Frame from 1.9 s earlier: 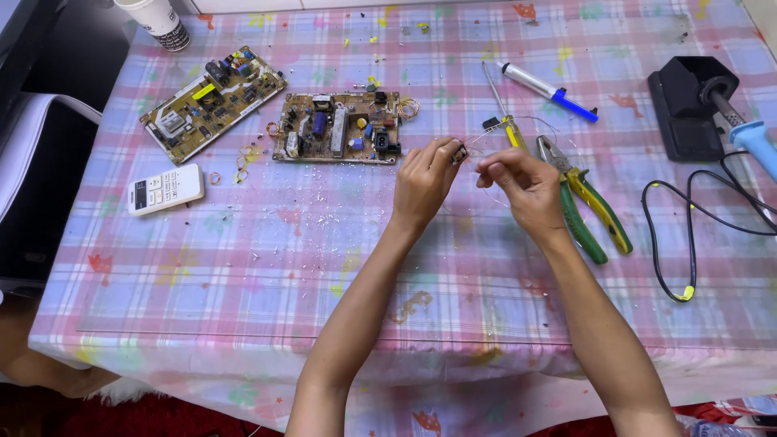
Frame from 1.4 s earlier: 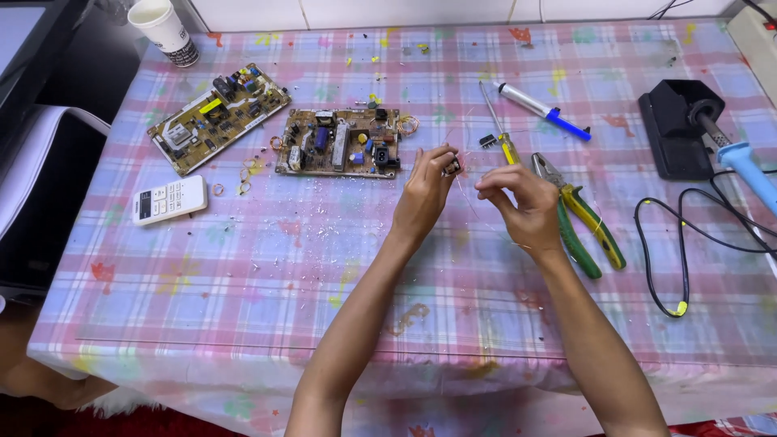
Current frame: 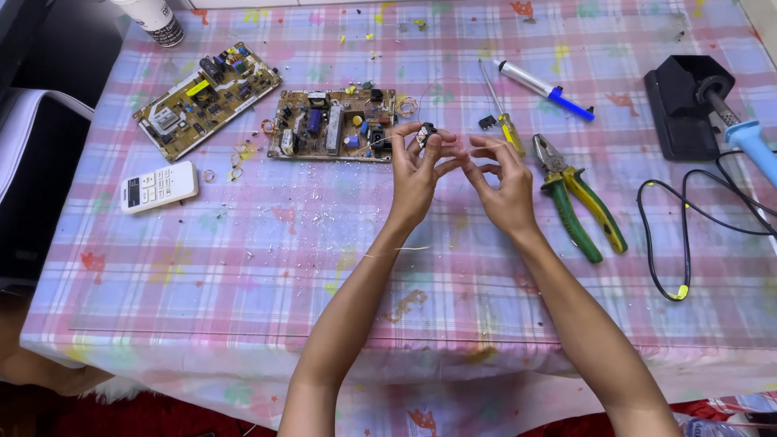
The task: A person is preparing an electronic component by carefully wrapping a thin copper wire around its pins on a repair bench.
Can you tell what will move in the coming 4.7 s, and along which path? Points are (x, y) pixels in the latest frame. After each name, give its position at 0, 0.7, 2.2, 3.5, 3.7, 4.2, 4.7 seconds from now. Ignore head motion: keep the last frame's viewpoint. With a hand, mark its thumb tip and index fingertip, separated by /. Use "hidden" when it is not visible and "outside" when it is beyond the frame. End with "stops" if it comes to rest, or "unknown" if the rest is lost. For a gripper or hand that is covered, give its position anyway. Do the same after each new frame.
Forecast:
small black coil component: (426, 134) (404, 129) (436, 142) (457, 151) (451, 146) (388, 122) (390, 121)
thin copper wire: (407, 249) (416, 70) (620, 176) (537, 220) (615, 294) (518, 198) (446, 126)
left hand: (433, 138)/(422, 125) (413, 129)/(403, 120) (435, 146)/(437, 134) (454, 149)/(460, 138) (453, 152)/(453, 136) (398, 126)/(388, 116) (387, 126)/(388, 111)
right hand: (465, 162)/(473, 140) (552, 127)/(538, 130) (561, 125)/(556, 117) (479, 162)/(478, 142) (540, 132)/(531, 146) (756, 147)/(765, 126) (676, 120)/(702, 80)

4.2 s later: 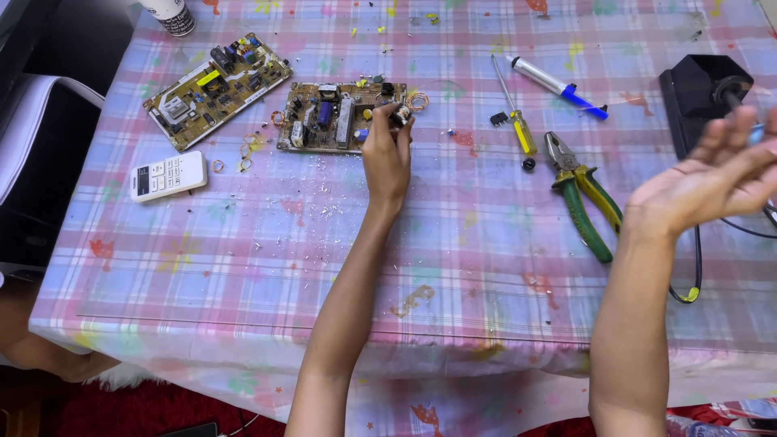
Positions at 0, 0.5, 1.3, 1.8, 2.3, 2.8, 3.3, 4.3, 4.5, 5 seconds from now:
small black coil component: (399, 117) (401, 116) (436, 131) (467, 146) (477, 147) (483, 156) (481, 153) (474, 149) (474, 150) (498, 155)
thin copper wire: (529, 196) (457, 122) (474, 140) (485, 152) (477, 194) (488, 194) (491, 181) (489, 149) (481, 138) (462, 111)
left hand: (409, 121)/(399, 110) (398, 121)/(399, 106) (435, 133)/(439, 122) (470, 151)/(471, 136) (480, 161)/(471, 133) (486, 169)/(483, 142) (484, 162)/(480, 139) (482, 158)/(476, 135) (478, 159)/(476, 139) (478, 158)/(489, 158)
right hand: (776, 149)/outside (696, 119)/(724, 79) (648, 116)/(626, 92) (488, 149)/(485, 137) (498, 143)/(493, 143) (498, 153)/(502, 137) (493, 155)/(493, 146) (499, 149)/(494, 147) (497, 146)/(490, 137) (481, 161)/(489, 140)

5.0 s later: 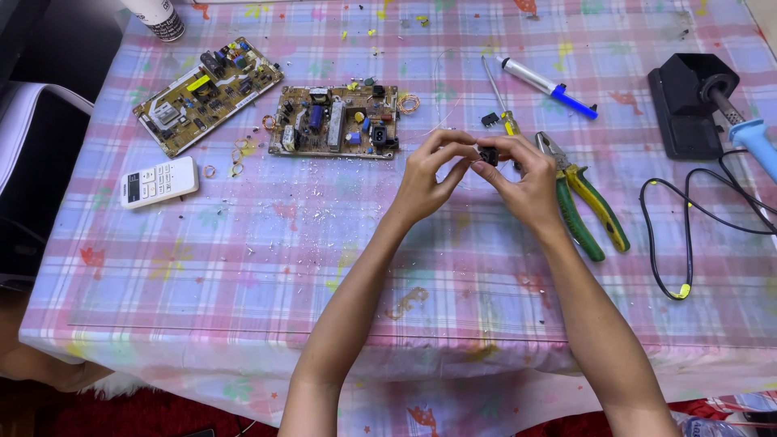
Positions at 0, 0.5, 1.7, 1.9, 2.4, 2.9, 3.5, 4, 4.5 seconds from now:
small black coil component: (488, 155) (491, 156) (497, 148) (504, 145) (462, 131) (421, 115) (431, 129) (418, 124) (429, 136)
thin copper wire: (452, 112) (430, 109) (479, 152) (482, 147) (471, 102) (461, 57) (509, 124) (570, 124) (513, 133)
left hand: (469, 159)/(479, 159) (477, 164)/(468, 175) (480, 152)/(474, 158) (473, 148)/(467, 153) (453, 141)/(452, 137) (406, 120)/(415, 120) (434, 139)/(423, 120) (420, 129)/(412, 119) (419, 141)/(430, 124)
right hand: (471, 162)/(479, 140) (477, 161)/(479, 143) (485, 150)/(489, 132) (492, 149)/(503, 124) (512, 138)/(512, 116) (567, 136)/(578, 110) (578, 113)/(581, 103) (640, 106)/(695, 86) (592, 121)/(622, 90)

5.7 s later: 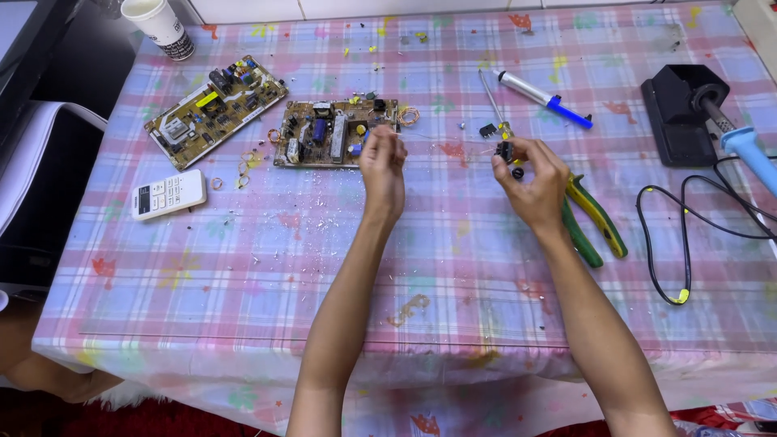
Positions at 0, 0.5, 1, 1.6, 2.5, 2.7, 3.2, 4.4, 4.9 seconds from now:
small black coil component: (505, 151) (503, 155) (514, 154) (531, 145) (551, 135) (564, 131) (561, 133) (561, 131) (594, 120)
thin copper wire: (449, 146) (450, 146) (451, 147) (489, 167) (515, 153) (373, 132) (381, 130) (390, 112) (390, 112)
left hand: (384, 130)/(394, 136) (426, 147)/(419, 145) (389, 125)/(389, 132) (368, 130)/(343, 108) (371, 134)/(377, 132) (336, 144)/(342, 139) (332, 133)/(307, 115) (361, 129)/(367, 128) (375, 130)/(372, 119)
right hand: (494, 156)/(505, 145) (496, 157)/(503, 157) (502, 157)/(514, 151) (520, 147)/(532, 140) (542, 136)/(550, 135) (559, 131)/(561, 131) (553, 131)/(559, 130) (563, 131)/(560, 130) (590, 123)/(590, 116)

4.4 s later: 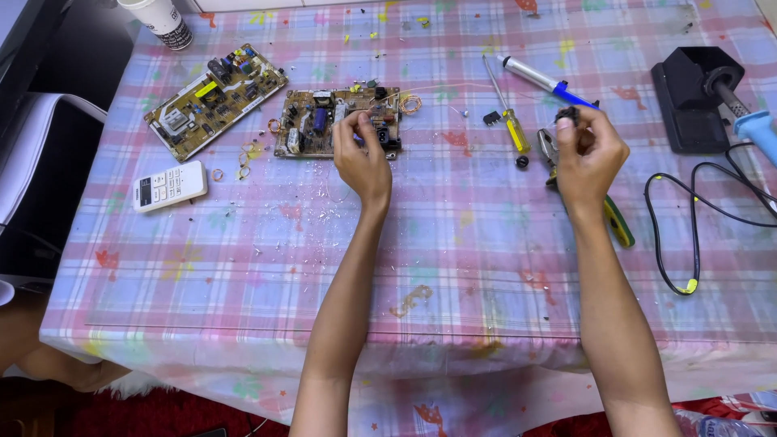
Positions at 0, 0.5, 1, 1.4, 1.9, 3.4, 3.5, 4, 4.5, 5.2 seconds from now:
small black coil component: (567, 118) (601, 105) (516, 136) (468, 157) (462, 141) (468, 150) (469, 152) (479, 156) (489, 149) (538, 122)
thin copper wire: (391, 100) (391, 99) (420, 114) (445, 127) (479, 143) (451, 130) (427, 127) (437, 134) (458, 154) (488, 182)
left hand: (361, 117)/(367, 116) (375, 118)/(372, 107) (476, 156)/(474, 131) (484, 166)/(472, 145) (463, 152)/(458, 127) (472, 164)/(458, 144) (474, 166)/(459, 153) (443, 140)/(454, 158) (479, 166)/(481, 172) (450, 151)/(448, 186)
right hand: (569, 117)/(566, 116) (597, 109)/(597, 101) (504, 142)/(516, 118) (477, 164)/(471, 146) (492, 146)/(492, 142) (484, 153)/(483, 136) (470, 169)/(476, 137) (476, 163)/(480, 146) (489, 158)/(493, 142) (529, 127)/(550, 116)

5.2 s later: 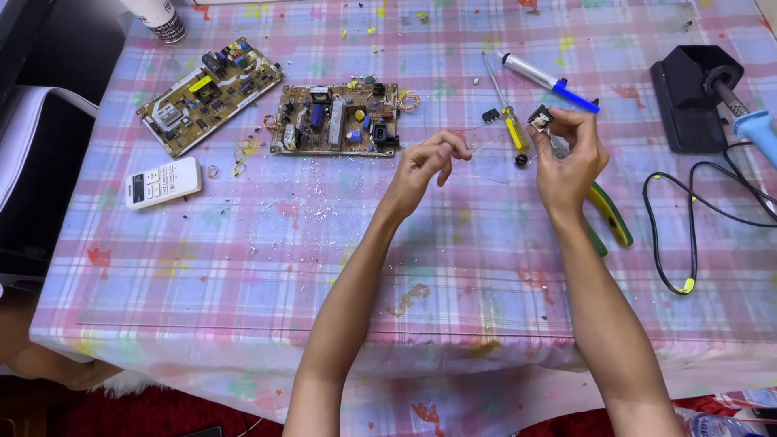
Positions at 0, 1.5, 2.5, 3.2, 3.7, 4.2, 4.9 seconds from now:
small black coil component: (540, 119) (559, 115) (508, 134) (580, 109) (512, 131) (521, 126) (535, 120)
thin copper wire: (488, 180) (396, 109) hidden (404, 105) (413, 175) (422, 242) (455, 255)
left hand: (451, 148)/(449, 183) (361, 119)/(369, 112) (476, 168)/(477, 164) (369, 116)/(362, 116) (477, 154)/(487, 133) (394, 121)/(396, 118) (515, 280)/(549, 264)
right hand: (531, 124)/(552, 113) (553, 121)/(570, 111) (510, 135)/(512, 128) (564, 116)/(593, 107) (507, 134)/(522, 121) (516, 128)/(533, 117) (530, 123)/(549, 112)

